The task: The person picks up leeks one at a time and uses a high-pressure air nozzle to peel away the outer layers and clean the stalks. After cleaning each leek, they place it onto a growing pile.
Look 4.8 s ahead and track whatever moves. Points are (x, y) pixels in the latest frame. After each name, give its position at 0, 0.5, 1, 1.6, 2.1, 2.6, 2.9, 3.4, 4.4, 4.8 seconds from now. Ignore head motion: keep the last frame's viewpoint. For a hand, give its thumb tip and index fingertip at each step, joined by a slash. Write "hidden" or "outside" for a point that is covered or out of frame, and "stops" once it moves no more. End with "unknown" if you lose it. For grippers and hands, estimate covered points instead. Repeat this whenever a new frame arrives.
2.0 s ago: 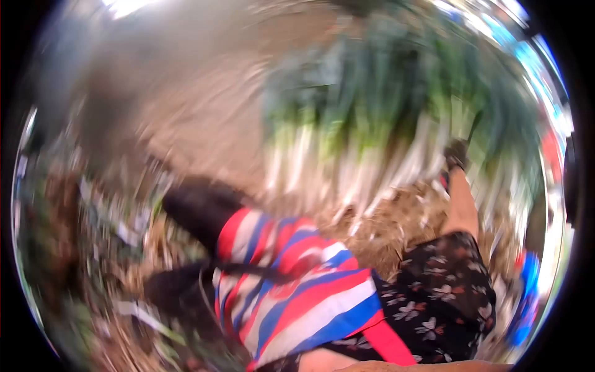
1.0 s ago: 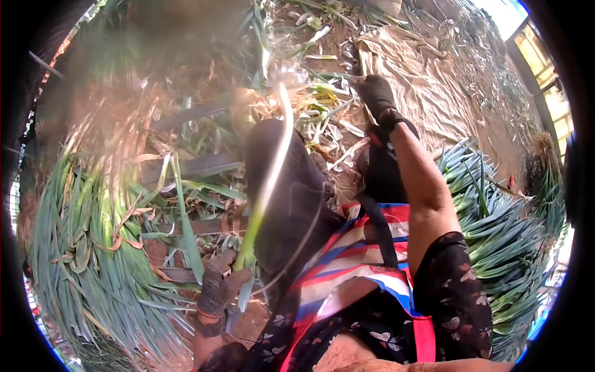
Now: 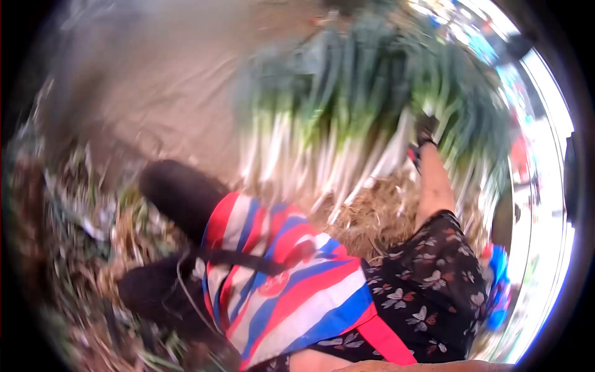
handful of leek leaf scraps: hidden (151, 345) (95, 277) (49, 268) hidden hidden hidden hidden hidden hidden
unpeeled leek: hidden hidden hidden hidden outside outside (152, 371) outside outside hidden
left hand: (154, 318)/(148, 316) (174, 353)/(170, 356) (106, 279)/(97, 287) (63, 293)/(65, 296) outside outside outside outside outside outside
right hand: (417, 115)/(419, 115) (300, 95)/(298, 81) (129, 236)/(122, 233) (130, 262)/(123, 263) (141, 268)/(140, 268) (140, 267)/(140, 262) (142, 262)/(142, 258) (105, 316)/(100, 320) outside (157, 368)/outside

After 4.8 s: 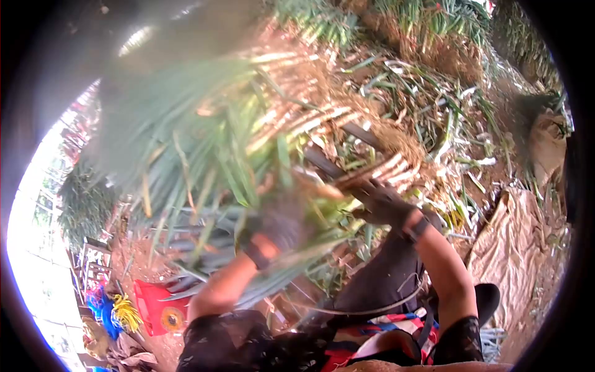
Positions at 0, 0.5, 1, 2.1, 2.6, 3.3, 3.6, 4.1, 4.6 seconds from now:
air nozzle with hose: hidden hidden hidden (366, 236) (342, 261) (359, 251) (360, 246) (358, 229) (350, 231)
bunch of unpeeled leeks: (316, 209) (333, 222) (312, 201) (340, 203) stops
leek: hidden hidden hidden hidden (342, 211) (343, 223) (341, 218) (332, 230) (329, 240)
left hand: (318, 213)/(309, 190) (357, 260)/(349, 233) (343, 209)/(346, 184) (342, 303)/(346, 293) (336, 229)/(330, 217) (331, 249)/(328, 242) (339, 234)/(335, 226) (328, 250)/(323, 249) (321, 264)/(320, 258)
right hand: (359, 213)/(353, 192) (420, 282)/(421, 280) (415, 276)/(418, 267) (352, 238)/(345, 240) (328, 271)/(325, 269) (345, 268)/(352, 244) (344, 263)/(346, 252) (342, 248)/(343, 244) (338, 250)/(340, 244)

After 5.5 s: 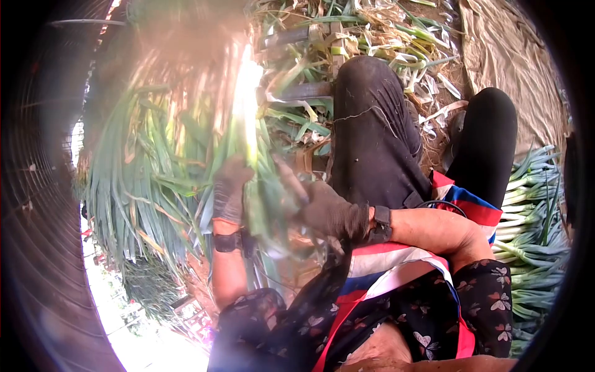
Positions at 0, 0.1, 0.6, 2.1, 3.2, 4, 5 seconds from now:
air nozzle with hose: (294, 184) (293, 189) (311, 143) (331, 130) (291, 172) (295, 163) (297, 147)
leek: (251, 158) (247, 165) (297, 199) (275, 79) (310, 141) stops
pair of thin leeks: hidden hidden (251, 113) hidden (261, 119) (282, 124) (264, 129)
left hand: (246, 171)/(252, 160) (241, 170)/(247, 158) (311, 218)/(313, 204) (286, 98)/(285, 92) (252, 119)/(245, 116) (237, 62)/(232, 63) (275, 138)/(255, 127)
right hand: (287, 217)/(284, 192) (291, 224)/(287, 200) (303, 173)/(305, 169) (314, 165)/(318, 156) (294, 200)/(295, 188) (295, 187)/(295, 180) (291, 176)/(291, 169)

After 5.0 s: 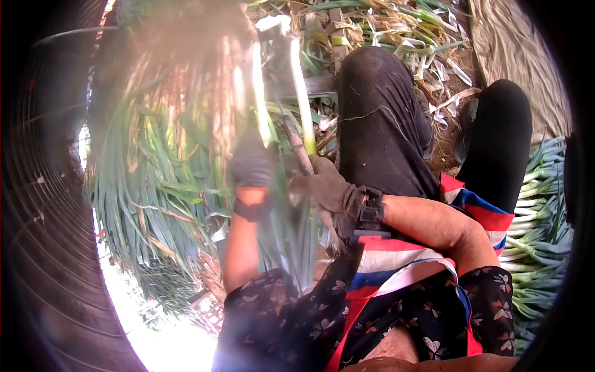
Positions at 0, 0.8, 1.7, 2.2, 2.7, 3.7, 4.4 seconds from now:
air nozzle with hose: (300, 152) (262, 101) (301, 172) (295, 179) (295, 175) (280, 136) (326, 144)
pair of thin leeks: (264, 135) (264, 151) (279, 165) (255, 156) (262, 158) (269, 199) (325, 141)
left hand: (276, 142)/(255, 130) (268, 165)/(263, 162) (290, 171)/(292, 169) (255, 173)/(249, 168) (268, 164)/(268, 158) (277, 211)/(281, 193) (328, 185)/(329, 177)
right hand: (295, 184)/(295, 175) (266, 133)/(257, 129) (294, 209)/(301, 200) (292, 215)/(300, 204) (299, 210)/(300, 198) (278, 171)/(286, 168) (310, 190)/(310, 180)

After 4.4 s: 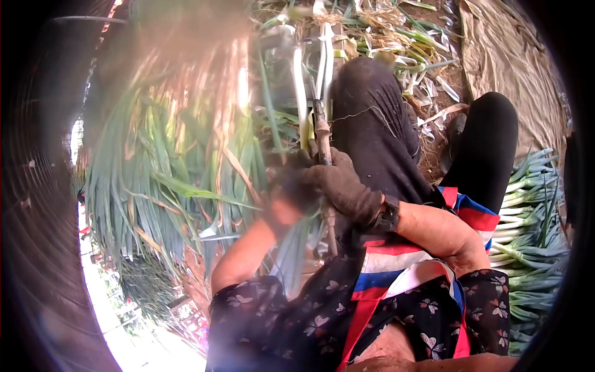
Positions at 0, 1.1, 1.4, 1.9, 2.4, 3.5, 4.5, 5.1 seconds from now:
air nozzle with hose: (323, 133) (264, 156) (271, 161) (284, 157) (293, 142) (296, 136) (290, 138) (285, 128)
thick leek: (244, 121) (244, 121) (243, 126) (246, 117) (268, 113) (275, 127) (269, 135) (276, 154)
left hand: (320, 178)/(322, 172) (224, 140)/(217, 138) (259, 152)/(243, 143) (253, 135)/(245, 133) (249, 105)/(254, 103) (261, 136)/(262, 141) (273, 131)/(273, 131) (281, 175)/(280, 170)
right hand: (306, 173)/(306, 165) (259, 187)/(265, 177) (266, 191)/(270, 184) (279, 183)/(282, 180) (285, 171)/(291, 170) (287, 168)/(295, 168) (284, 169)/(287, 166) (281, 156)/(280, 155)

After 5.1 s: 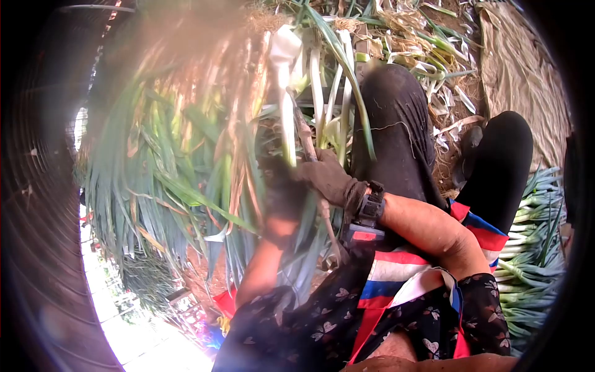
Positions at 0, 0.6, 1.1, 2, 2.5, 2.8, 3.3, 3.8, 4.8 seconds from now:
air nozzle with hose: (305, 137) (289, 146) (298, 140) (300, 110) (316, 124) (319, 143) (323, 142) (296, 173) (289, 168)
thick leek: (290, 160) (290, 164) (283, 167) (297, 163) (296, 165) (296, 175) (287, 180) stops
green leek leaf: hidden hidden hidden hidden hidden (266, 151) (140, 135) (267, 123) (267, 123)
unpeeled leek: hidden hidden hidden hidden hidden hidden (243, 161) (243, 161) (238, 142)
left hand: (294, 182)/(293, 177) (288, 191)/(288, 181) (290, 181)/(292, 171) (299, 179)/(297, 169) (301, 185)/(299, 172) (287, 187)/(292, 175) (206, 92)/(195, 78) (253, 167)/(241, 170) (223, 111)/(213, 118)
right hand: (299, 167)/(297, 165) (287, 174)/(279, 169) (288, 176)/(288, 168) (290, 148)/(297, 147) (306, 164)/(308, 162) (308, 183)/(314, 179) (309, 176)/(313, 173) (298, 211)/(303, 205) (290, 204)/(299, 201)

